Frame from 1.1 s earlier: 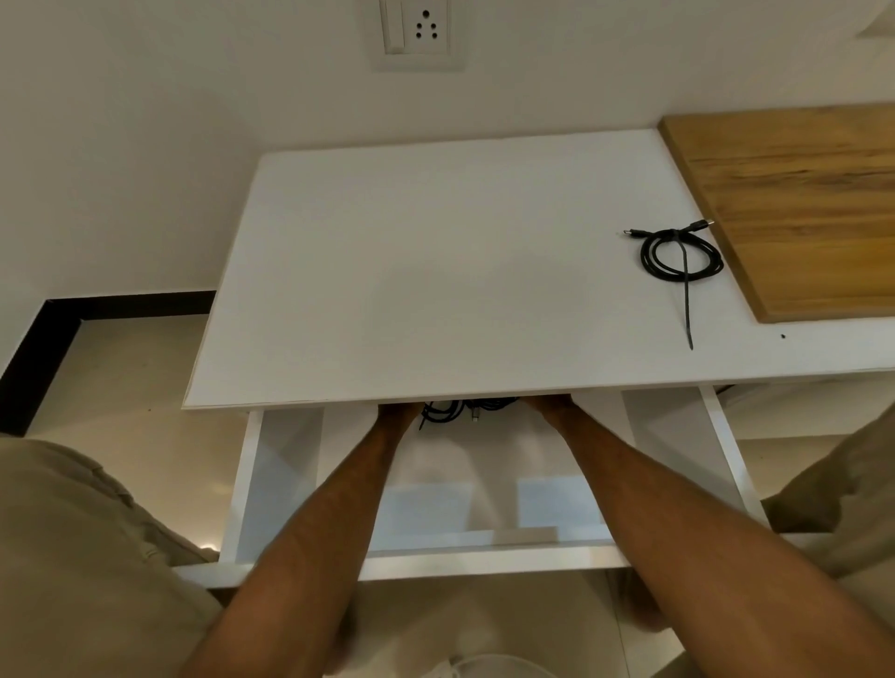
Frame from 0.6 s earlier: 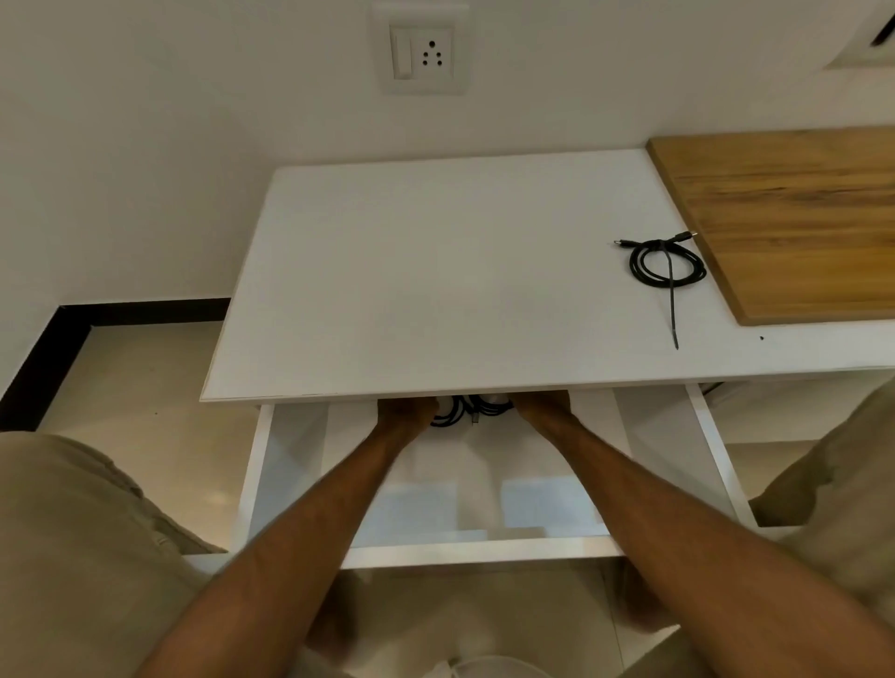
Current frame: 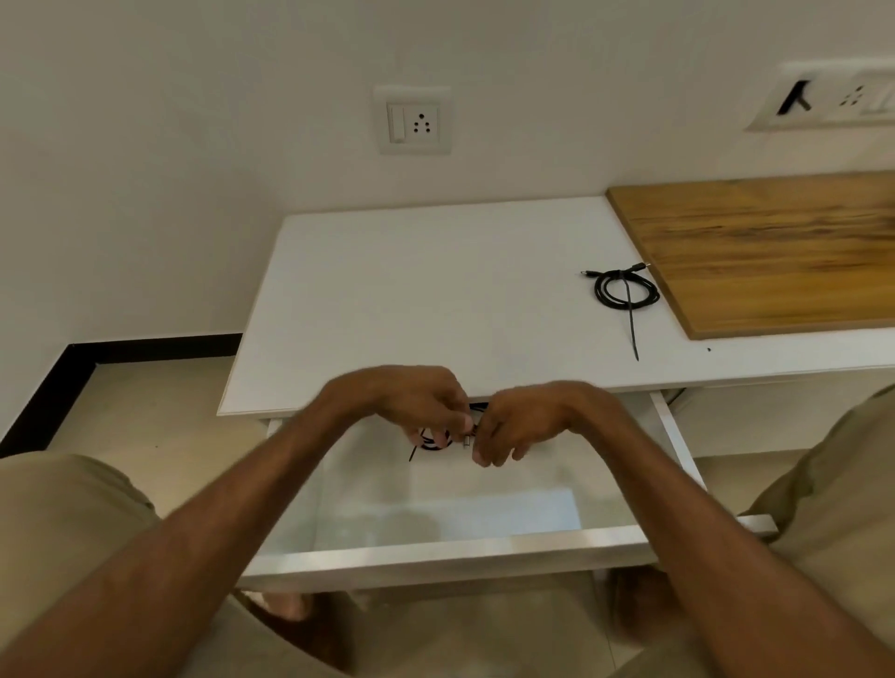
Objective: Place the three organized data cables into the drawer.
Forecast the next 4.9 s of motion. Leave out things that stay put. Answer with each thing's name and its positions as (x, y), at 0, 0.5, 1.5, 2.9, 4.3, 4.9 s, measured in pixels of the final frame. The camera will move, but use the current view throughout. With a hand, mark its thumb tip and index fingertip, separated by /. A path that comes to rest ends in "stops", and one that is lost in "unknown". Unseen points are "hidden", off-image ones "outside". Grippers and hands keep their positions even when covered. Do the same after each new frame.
coiled black data cable: (625, 288) (625, 288) (529, 322) (356, 442) hidden (351, 532)
left hand: (466, 412)/(467, 422) (445, 335)/(430, 306) (430, 344)/(429, 328) (333, 450)/(332, 447) (402, 450)/(400, 466) (495, 547)/(484, 519)
right hand: (484, 446)/(486, 451) (582, 320)/(582, 295) (535, 346)/(529, 339) (402, 459)/(394, 461) (428, 442)/(419, 450) (484, 505)/(478, 499)

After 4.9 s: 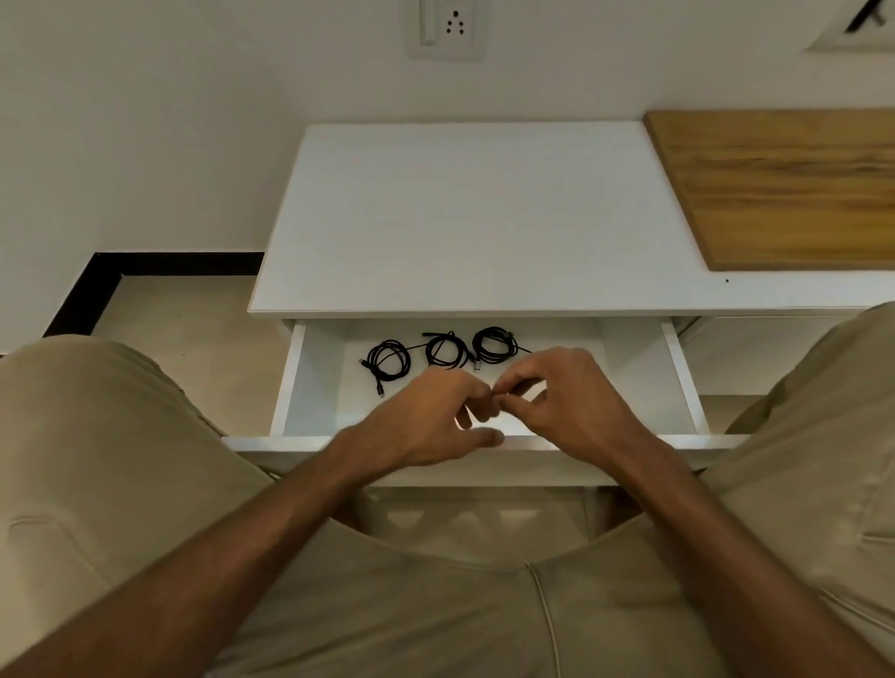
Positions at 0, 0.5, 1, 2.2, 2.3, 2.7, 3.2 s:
white drawer: (489, 403) (488, 403) (491, 378) (486, 363) (486, 361) (482, 354) (483, 351)
left hand: (502, 436)/(494, 416) (482, 435)/(495, 418) (478, 379)/(473, 378) (418, 367)/(415, 377) (419, 363)/(419, 373) (420, 335)/(425, 336) (416, 333)/(419, 334)
right hand: (495, 400)/(490, 394) (512, 439)/(496, 420) (516, 382)/(501, 371) (553, 361)/(545, 373) (552, 357)/(543, 368) (550, 334)/(543, 338) (549, 328)/(541, 330)

